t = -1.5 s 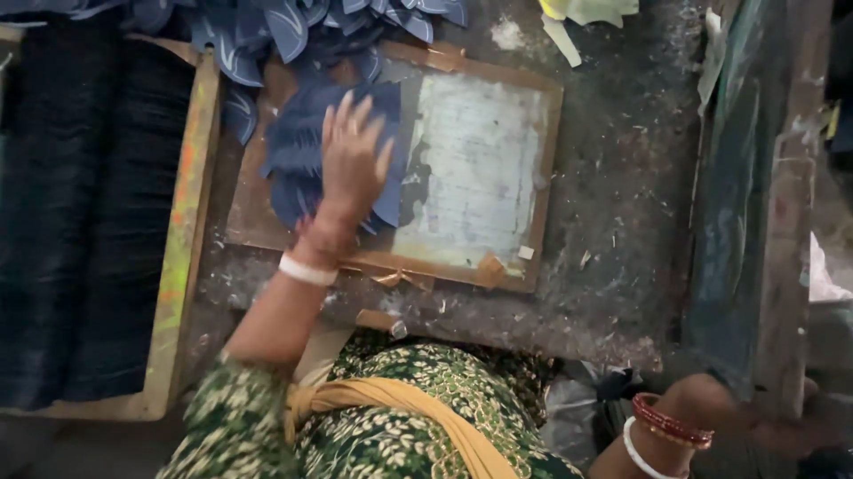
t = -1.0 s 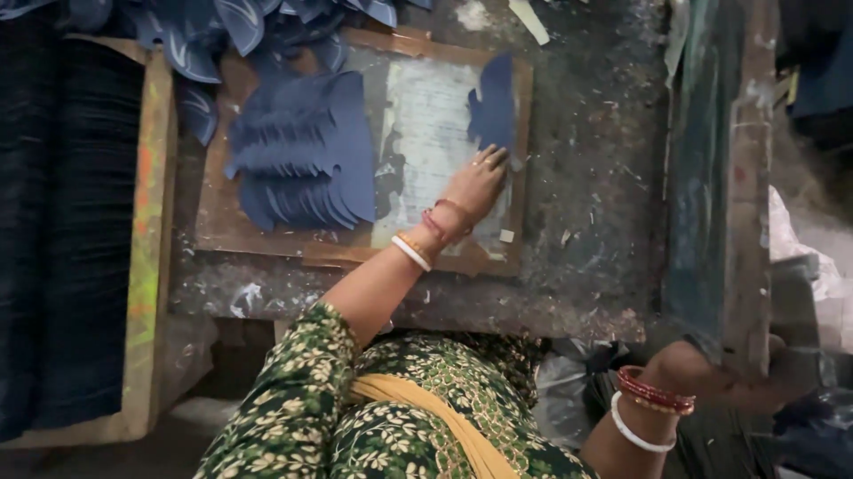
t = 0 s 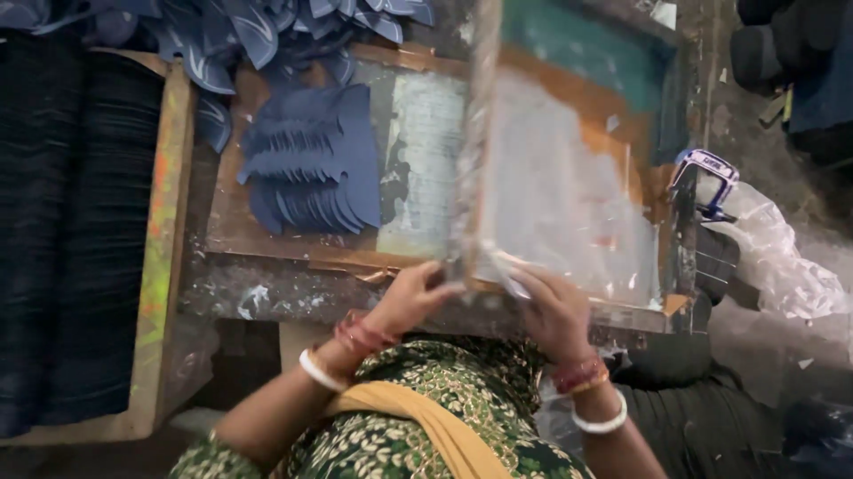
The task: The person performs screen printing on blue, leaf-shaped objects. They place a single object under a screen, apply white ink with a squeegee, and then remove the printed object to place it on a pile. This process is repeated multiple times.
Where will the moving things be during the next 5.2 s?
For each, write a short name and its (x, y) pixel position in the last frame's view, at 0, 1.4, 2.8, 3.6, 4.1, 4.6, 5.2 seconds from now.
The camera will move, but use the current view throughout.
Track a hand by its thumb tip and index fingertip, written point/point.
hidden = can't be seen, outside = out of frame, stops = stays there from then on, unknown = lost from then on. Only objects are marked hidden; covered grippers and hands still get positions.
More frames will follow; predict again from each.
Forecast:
wooden screen printing frame: (580, 153) (692, 171) (712, 195) (566, 154) (564, 161) (565, 159) (688, 168)
small flat squeegee: (507, 270) (748, 299) (771, 317) (571, 256) (495, 111) (502, 273) (742, 300)
blue leaf-shaped piece: hidden (361, 146) (495, 174) hidden hidden hidden (494, 188)
left hand: (455, 280)/(455, 283) (478, 178)/(471, 170) (488, 256)/(499, 242) (448, 297)/(418, 285) (447, 306)/(413, 289) (449, 306)/(417, 288) (477, 175)/(468, 168)
right hand: (528, 283)/(524, 265) (738, 330)/(740, 320) (762, 347)/(766, 343) (575, 269)/(572, 250) (502, 129)/(500, 117) (524, 295)/(512, 276) (724, 324)/(721, 319)

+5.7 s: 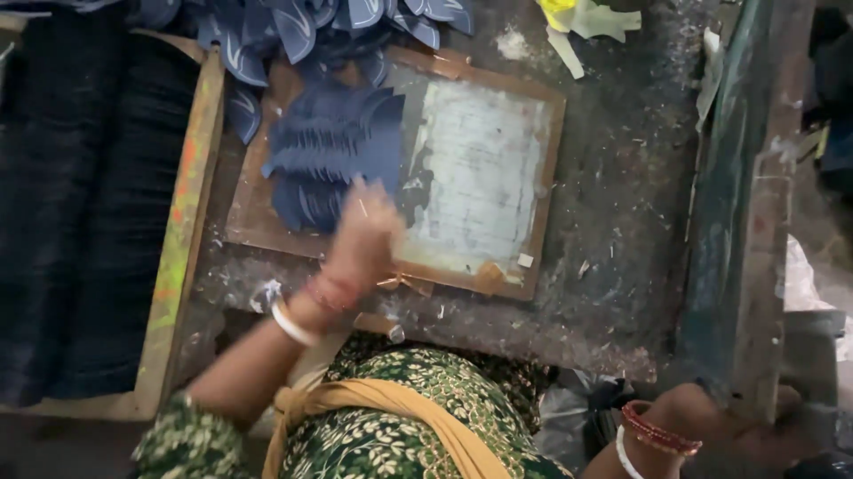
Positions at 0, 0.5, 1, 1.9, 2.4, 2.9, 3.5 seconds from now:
wooden screen printing frame: (749, 213) (754, 214) (769, 228) (769, 228) (757, 224) (764, 157) (601, 174)
small flat squeegee: (809, 359) (826, 363) (840, 366) (837, 370) (819, 352) (799, 324) (583, 232)
blue leaf-shaped piece: (385, 153) (385, 144) (532, 129) (520, 185) (521, 184) (523, 183) hidden
left hand: (401, 219)/(396, 214) (415, 216)/(413, 186) (518, 199)/(532, 182) (506, 263)/(519, 250) (505, 266)/(520, 251) (509, 275)/(526, 270) (459, 285)/(439, 255)
right hand: (766, 399)/(803, 396) (764, 420)/(824, 420) (763, 422)/(833, 428) (796, 403)/(814, 396) (797, 378)/(810, 368) (757, 350)/(782, 348) (585, 251)/(591, 248)

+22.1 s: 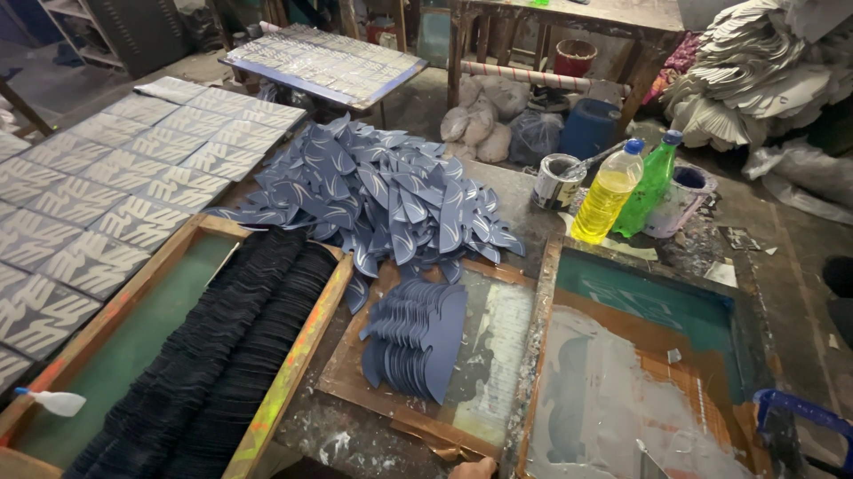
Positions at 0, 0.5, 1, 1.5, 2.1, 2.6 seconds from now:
small flat squeegee: hidden hidden outside (601, 458) (572, 376) (631, 477)
left hand: (491, 468)/(494, 463) (495, 467)/(497, 461) outside outside/(500, 475) outside outside/(511, 476)

